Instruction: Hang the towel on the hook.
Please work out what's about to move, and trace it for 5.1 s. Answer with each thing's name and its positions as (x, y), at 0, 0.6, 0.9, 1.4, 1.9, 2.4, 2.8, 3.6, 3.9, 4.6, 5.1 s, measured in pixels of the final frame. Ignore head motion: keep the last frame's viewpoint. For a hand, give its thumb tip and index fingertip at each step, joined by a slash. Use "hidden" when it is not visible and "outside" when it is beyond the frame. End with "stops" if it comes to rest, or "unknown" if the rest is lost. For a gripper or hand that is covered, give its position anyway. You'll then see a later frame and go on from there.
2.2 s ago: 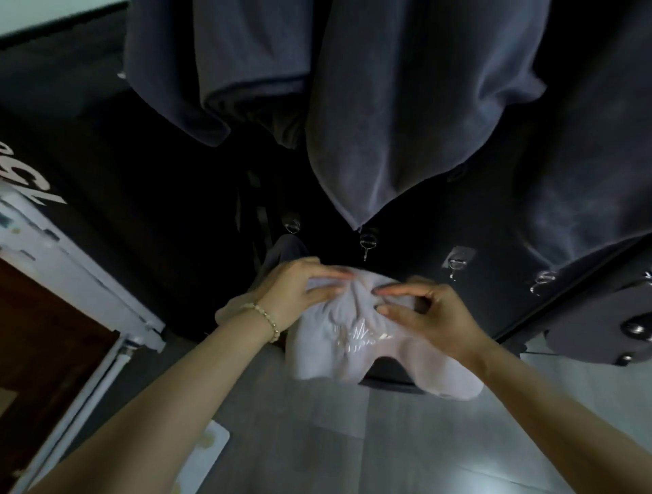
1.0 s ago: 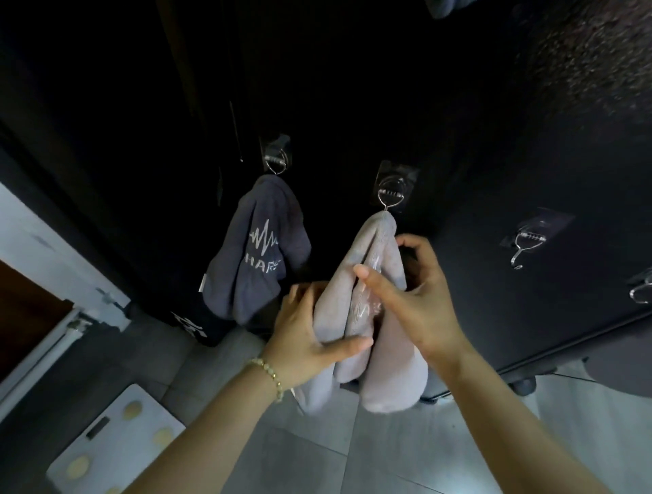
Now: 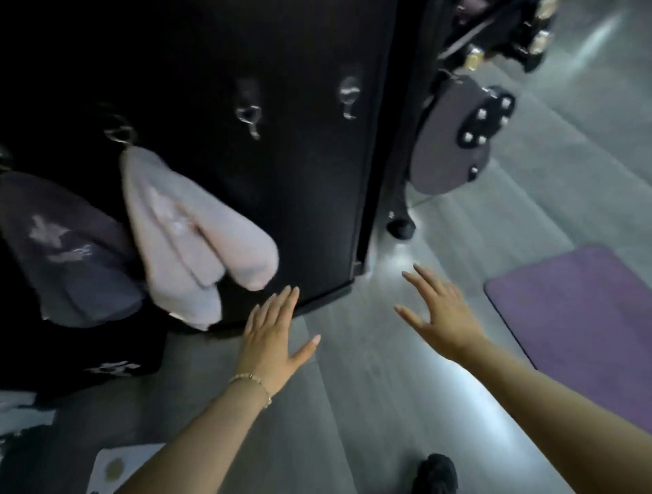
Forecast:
dark grey towel with logo: hidden outside outside outside outside outside outside outside outside (335, 318) (275, 267)
left hand: (321, 335)/(296, 285) outside outside outside outside outside outside outside outside (332, 256)/(314, 246) (205, 187)/(212, 180)
right hand: (392, 301)/(402, 273) outside outside outside outside outside outside outside outside (363, 274)/(378, 268) (268, 176)/(255, 178)

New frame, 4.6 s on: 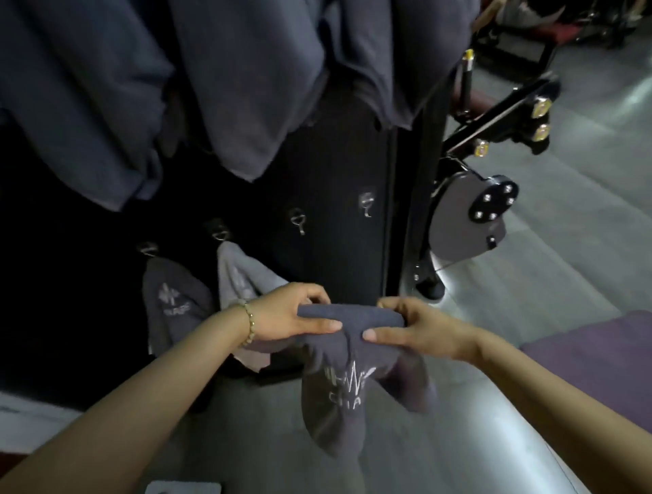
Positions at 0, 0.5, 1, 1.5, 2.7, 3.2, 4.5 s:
dark grey towel with logo: (351, 367) (302, 326) (304, 278) (311, 278) (323, 289) stops
left hand: (344, 324)/(335, 316) (271, 276)/(276, 272) (290, 239)/(289, 226) (305, 286)/(291, 263) (318, 310)/(300, 287) (634, 438)/(597, 375) outside
right hand: (363, 336)/(377, 332) (309, 273)/(300, 272) (308, 224)/(309, 228) (303, 249)/(307, 229) (346, 279)/(356, 254) outside outside

